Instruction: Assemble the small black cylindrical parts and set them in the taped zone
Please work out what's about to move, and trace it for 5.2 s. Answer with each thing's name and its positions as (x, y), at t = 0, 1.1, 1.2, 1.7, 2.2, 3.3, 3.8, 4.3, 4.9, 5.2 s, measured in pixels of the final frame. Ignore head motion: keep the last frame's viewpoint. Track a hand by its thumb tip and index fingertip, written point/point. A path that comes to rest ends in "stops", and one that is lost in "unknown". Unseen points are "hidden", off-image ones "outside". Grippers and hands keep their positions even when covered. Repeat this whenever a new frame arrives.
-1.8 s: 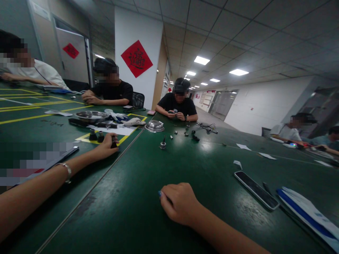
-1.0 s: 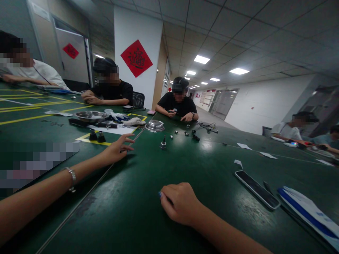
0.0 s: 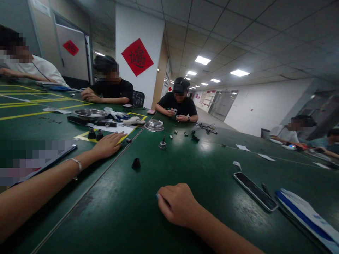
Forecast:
black cylindrical part: (136, 164) (136, 164) (136, 164) (145, 172) (156, 186) (153, 189) stops
small metal collar nut: (129, 140) (152, 165) (152, 165) (157, 166) (165, 181) (161, 189) (162, 189) (162, 187) hidden hidden
left hand: (121, 144)/(125, 136) (140, 170)/(149, 155) (142, 170)/(151, 156) (148, 176)/(158, 168) (154, 195)/(168, 181) (159, 197)/(166, 191) (161, 197)/(167, 189) (161, 198)/(165, 192) (160, 197)/(165, 192) (161, 198)/(165, 195)
right hand: (159, 198)/(162, 203) (163, 196)/(159, 195) (166, 190)/(161, 187) (161, 186)/(159, 168) (163, 186)/(163, 171) (164, 194)/(157, 189) (164, 191)/(157, 188) (162, 190)/(161, 186) (165, 192)/(153, 188) (165, 193)/(152, 190)

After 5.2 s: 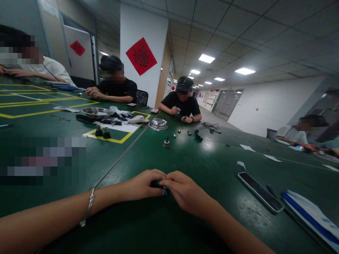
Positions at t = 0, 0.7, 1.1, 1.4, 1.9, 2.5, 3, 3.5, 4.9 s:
black cylindrical part: (157, 184) (158, 184) (158, 185) (154, 189) (155, 188) (160, 187) (158, 187) (122, 142) (116, 138)
left hand: (166, 193)/(170, 191) (163, 193)/(168, 187) (164, 193)/(170, 188) (162, 200)/(174, 192) (164, 202)/(169, 194) (164, 198)/(172, 169) (164, 197)/(174, 170) (124, 144)/(125, 132) (102, 130)/(103, 127)
right hand: (170, 189)/(157, 186) (163, 191)/(162, 184) (168, 192)/(158, 185) (168, 202)/(154, 197) (168, 203)/(154, 198) (168, 192)/(164, 187) (166, 190)/(163, 189) (170, 190)/(165, 174) (163, 199)/(156, 189)

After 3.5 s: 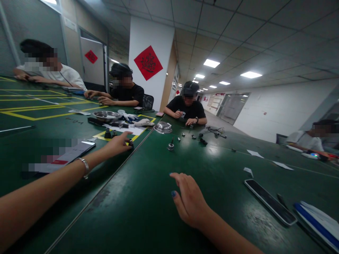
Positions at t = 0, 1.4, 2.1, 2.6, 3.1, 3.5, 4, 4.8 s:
black cylindrical part: (108, 134) hidden hidden hidden hidden (119, 142) (122, 148) (165, 202)
left hand: (132, 146)/(133, 134) (112, 132)/(112, 130) (111, 134)/(109, 135) (113, 136)/(112, 140) unknown
right hand: (175, 193)/(170, 176) (168, 201)/(161, 191) (168, 206)/(161, 200) (167, 207)/(160, 201) (167, 206)/(160, 201) (168, 206)/(159, 201) (167, 207)/(159, 202) (172, 197)/(169, 185)

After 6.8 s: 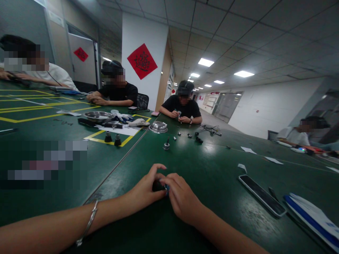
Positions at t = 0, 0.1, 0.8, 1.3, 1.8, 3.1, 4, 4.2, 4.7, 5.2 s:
black cylindrical part: (158, 186) (158, 186) (158, 186) (158, 187) (159, 187) (161, 190) (157, 190) (138, 184) (94, 143) (98, 135)
left hand: (167, 192)/(166, 172) (166, 192)/(166, 172) (166, 192)/(167, 173) (166, 192)/(168, 175) (163, 194)/(169, 179) (163, 198)/(173, 177) (156, 195)/(161, 193) (137, 187)/(146, 186) (97, 144)/(98, 143) (101, 137)/(95, 126)
right hand: (171, 191)/(159, 183) (169, 190)/(159, 183) (168, 188)/(161, 186) (166, 185)/(161, 185) (165, 190)/(163, 185) (164, 192)/(165, 187) (173, 186)/(169, 172) (172, 187)/(168, 173) (168, 190)/(162, 179) (167, 192)/(160, 181)

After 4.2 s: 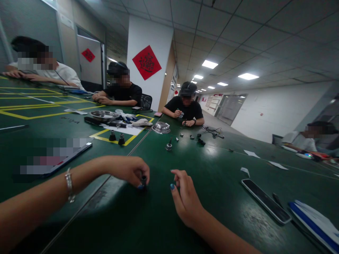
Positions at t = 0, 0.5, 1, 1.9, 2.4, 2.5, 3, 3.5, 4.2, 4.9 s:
black cylindrical part: (121, 140) (121, 140) (121, 140) (126, 141) (127, 142) (127, 143) (135, 147) (166, 197) (166, 189) (163, 188)
black cylindrical part: (143, 182) (101, 141) (104, 133) stops
left hand: (141, 186)/(149, 185) (103, 142)/(103, 141) (107, 135)/(101, 124) (127, 140)/(127, 141) unknown
right hand: (175, 188)/(171, 173) (171, 190)/(165, 179) (170, 192)/(163, 181) (167, 197)/(159, 190) (167, 199)/(159, 192) (168, 199)/(159, 192) (169, 202)/(158, 195) (173, 194)/(167, 178) (172, 195)/(166, 182) (170, 187)/(168, 189)

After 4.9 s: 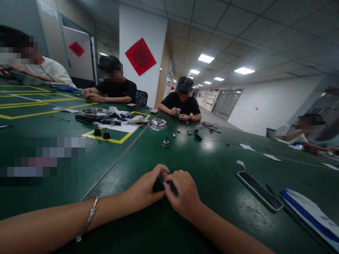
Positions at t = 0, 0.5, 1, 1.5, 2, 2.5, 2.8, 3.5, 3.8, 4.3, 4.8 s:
black cylindrical part: (158, 186) (158, 184) (158, 183) (159, 183) (159, 183) (158, 184) (158, 184) (158, 184) (159, 186) (162, 183) (131, 169)
left hand: (166, 191)/(169, 175) (166, 189)/(169, 173) (166, 189)/(168, 173) (166, 189)/(168, 178) (168, 189)/(169, 178) (167, 190)/(169, 178) (168, 190)/(169, 177) (166, 190)/(170, 176) (163, 195)/(171, 175) (162, 192)/(174, 178) (127, 175)/(136, 172)
right hand: (167, 183)/(165, 185) (169, 186)/(160, 178) (168, 186)/(160, 182) (167, 186)/(161, 180) (168, 185)/(161, 180) (167, 183)/(165, 181) (167, 184)/(165, 179) (168, 184)/(168, 180) (168, 185)/(169, 183) (166, 187)/(169, 177) (170, 184)/(167, 171)

